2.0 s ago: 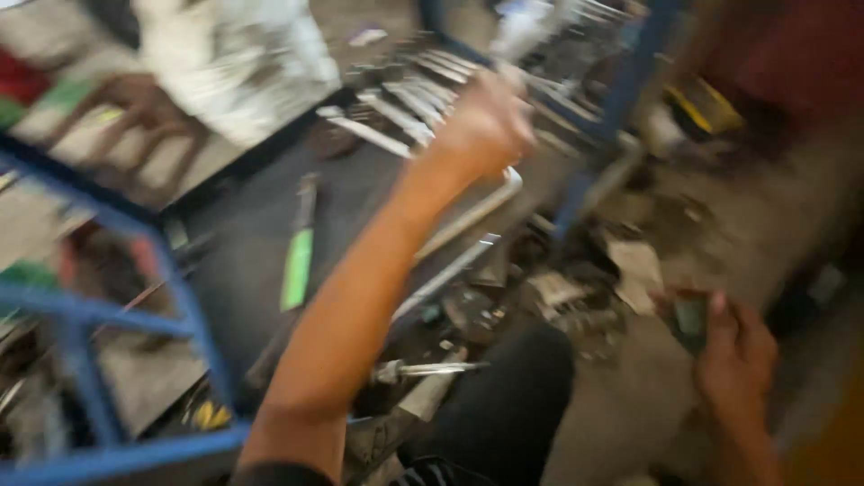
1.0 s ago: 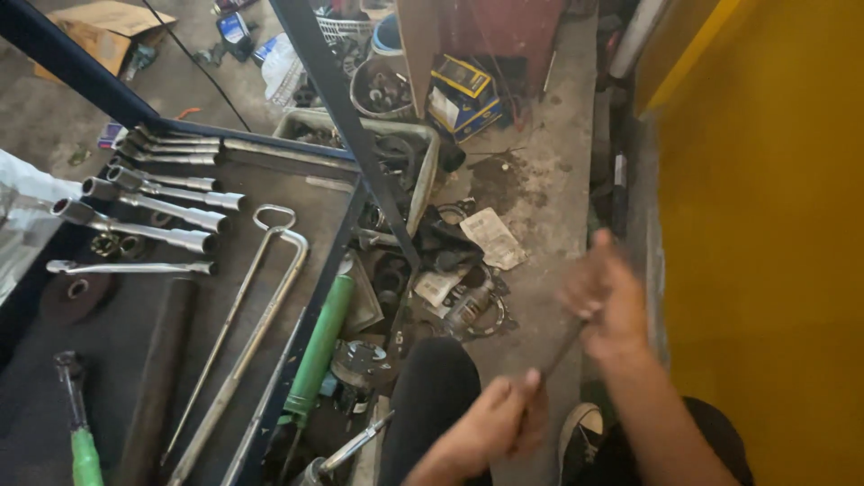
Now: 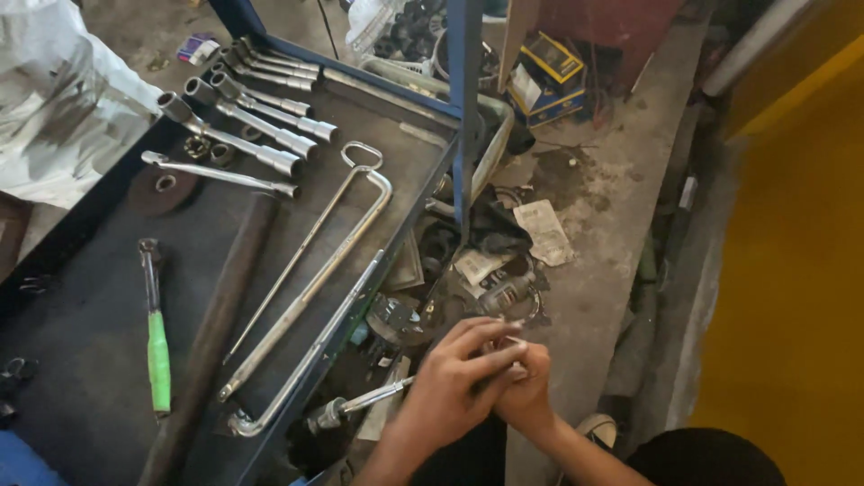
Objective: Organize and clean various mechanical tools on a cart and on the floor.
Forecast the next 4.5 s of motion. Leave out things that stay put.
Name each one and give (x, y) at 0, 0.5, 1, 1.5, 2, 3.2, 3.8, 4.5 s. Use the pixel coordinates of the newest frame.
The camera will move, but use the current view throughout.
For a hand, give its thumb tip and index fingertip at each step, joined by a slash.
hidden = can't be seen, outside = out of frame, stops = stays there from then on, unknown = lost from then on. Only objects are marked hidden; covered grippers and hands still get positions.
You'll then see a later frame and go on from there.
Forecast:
small grey-green rag: (541, 359) (480, 369) (474, 364) (475, 358) (465, 365) (455, 373) (466, 349) hidden
thin dark metal file: (514, 355) (461, 356) (350, 350) (230, 343) (101, 336) stops
wide flat metal file: hidden hidden hidden (364, 143) (364, 143) (386, 125) (403, 122) (551, 428)
left hand: (516, 376)/(520, 344) (421, 337)/(430, 328) (144, 170)/(125, 172) (107, 216)/(119, 221) (177, 195)/(162, 200) (349, 108)/(349, 104) (350, 76)/(373, 53) (513, 362)/(544, 360)
right hand: (486, 356)/(488, 358) (461, 355)/(470, 368) (447, 354)/(464, 370) (453, 350)/(467, 366) (439, 355)/(458, 369) (432, 365)/(454, 374) (458, 337)/(464, 352) (556, 311)/(510, 367)

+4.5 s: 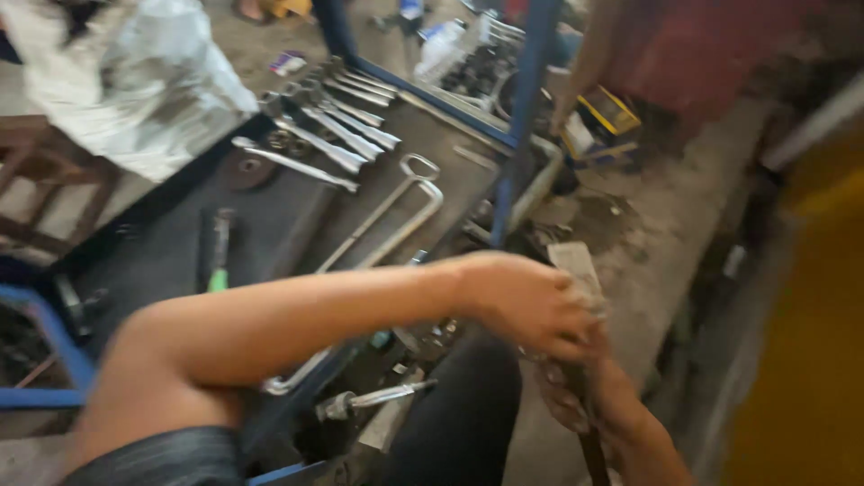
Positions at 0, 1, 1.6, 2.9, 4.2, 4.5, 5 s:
small grey-green rag: hidden (753, 320) (731, 331) (752, 355) hidden hidden (521, 367)
wide flat metal file: (583, 412) (848, 294) (695, 363) (687, 413) (501, 348) (471, 343) (458, 360)
left hand: (554, 350)/(584, 352) (743, 329)/(746, 350) (631, 385)/(625, 424) unknown
right hand: (602, 315)/(549, 362) (806, 317)/(764, 289) (800, 318)/(717, 321) (806, 319)/(766, 348) (535, 354)/(533, 414) (508, 365)/(514, 424) (563, 354)/(533, 360)

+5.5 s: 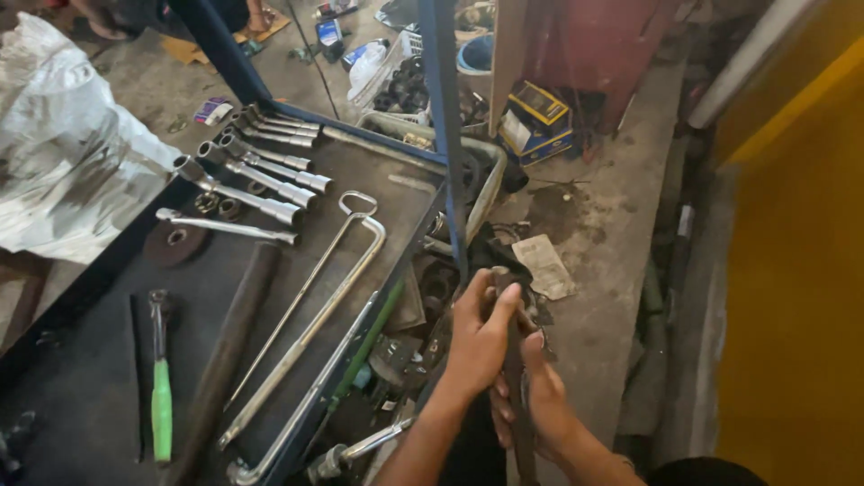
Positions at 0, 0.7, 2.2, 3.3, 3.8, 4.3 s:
wide flat metal file: (514, 378) (593, 311) (489, 296) (348, 181) (343, 201) (316, 204)
left hand: (515, 289)/(510, 296) (580, 386)/(577, 400) (477, 352)/(487, 371) (361, 190)/(382, 200) (369, 219)/(357, 240) (355, 239)/(343, 249)
right hand: (539, 337)/(503, 386) (575, 279)/(589, 312) (529, 287)/(542, 304) (524, 292)/(533, 299) stops

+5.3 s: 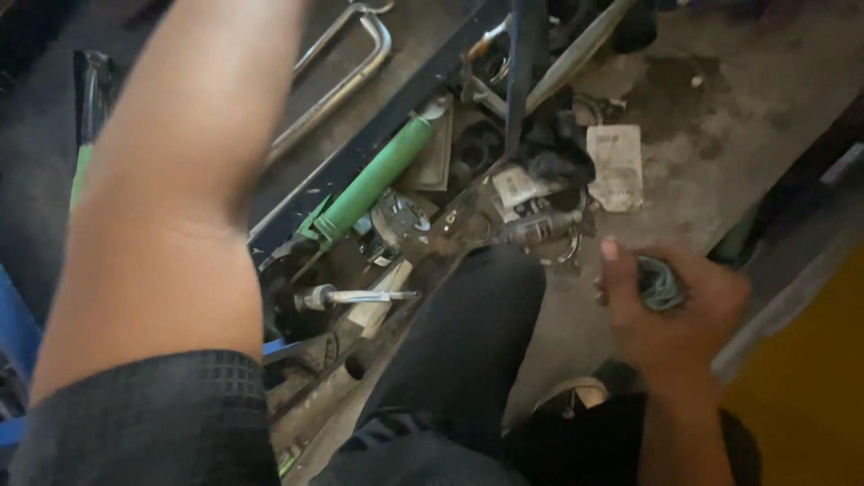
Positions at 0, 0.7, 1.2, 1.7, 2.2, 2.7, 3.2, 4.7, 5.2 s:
small grey-green rag: (657, 283) (622, 272) (620, 265) (625, 278) (606, 271) (658, 266) (621, 277) (606, 311) (624, 299)
round steel rod: hidden hidden outside outside outside (728, 194) (797, 137) (674, 273) (699, 261)
right hand: (613, 236)/(620, 251) (583, 237)/(589, 253) (582, 231)/(585, 245) (587, 237)/(585, 248) (568, 234)/(577, 253) (632, 229)/(618, 237) (724, 221)/(633, 204) (736, 203)/(702, 257) (733, 196)/(706, 236)

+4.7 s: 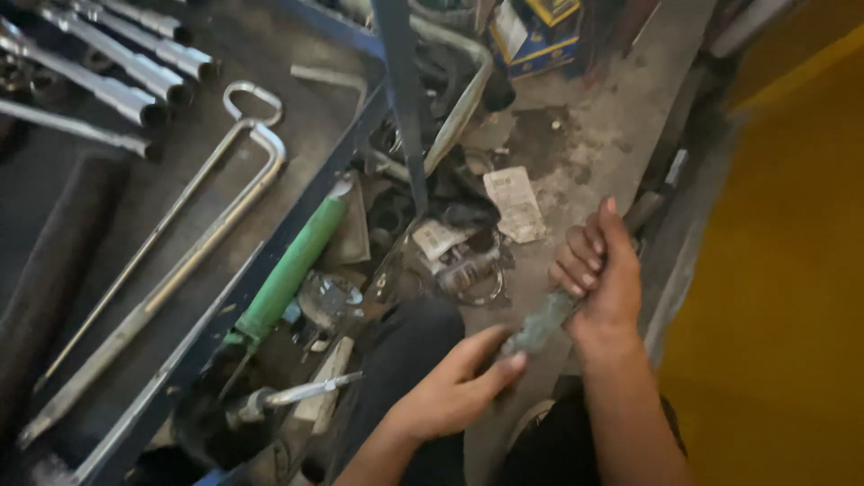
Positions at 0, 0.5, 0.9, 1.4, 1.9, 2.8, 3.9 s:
small grey-green rag: (545, 321) (556, 306) (632, 368) (653, 417) (663, 415) (610, 402) (656, 372)
round steel rod: (583, 277) (587, 261) (658, 337) (690, 379) (653, 414) (623, 378) (666, 360)
left hand: (520, 358)/(516, 360) (541, 341)/(533, 315) (563, 385)/(561, 365) (577, 390)/(541, 441) (561, 406)/(533, 449) (541, 378)/(523, 441) (585, 366)/(574, 387)
right hand: (614, 203)/(605, 253) (609, 199)/(601, 235) (722, 284)/(703, 320) (753, 390)/(670, 383) (807, 395)/(721, 407) (721, 352)/(661, 374) (751, 345)/(679, 346)

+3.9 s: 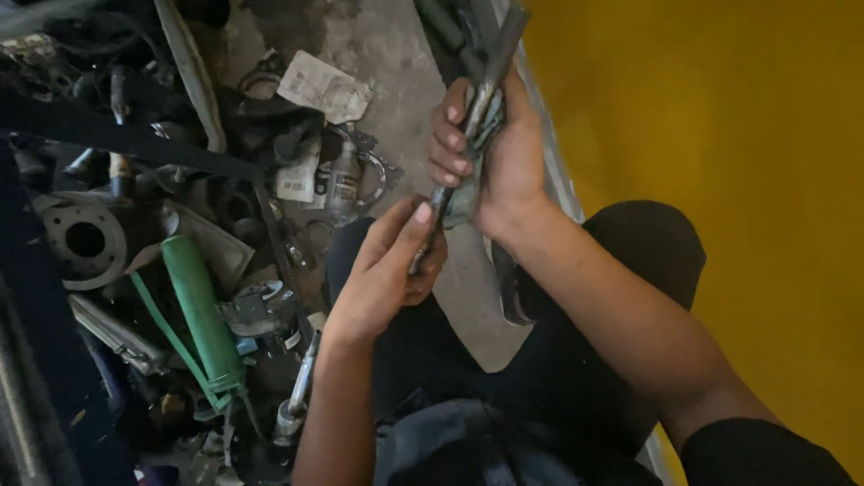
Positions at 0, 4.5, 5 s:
small grey-green rag: (475, 155) (427, 200) (424, 212)
round steel rod: (468, 139) (435, 157) (440, 147)
right hand: (510, 58)/(464, 119) (428, 94)/(440, 143) (418, 95)/(439, 154)

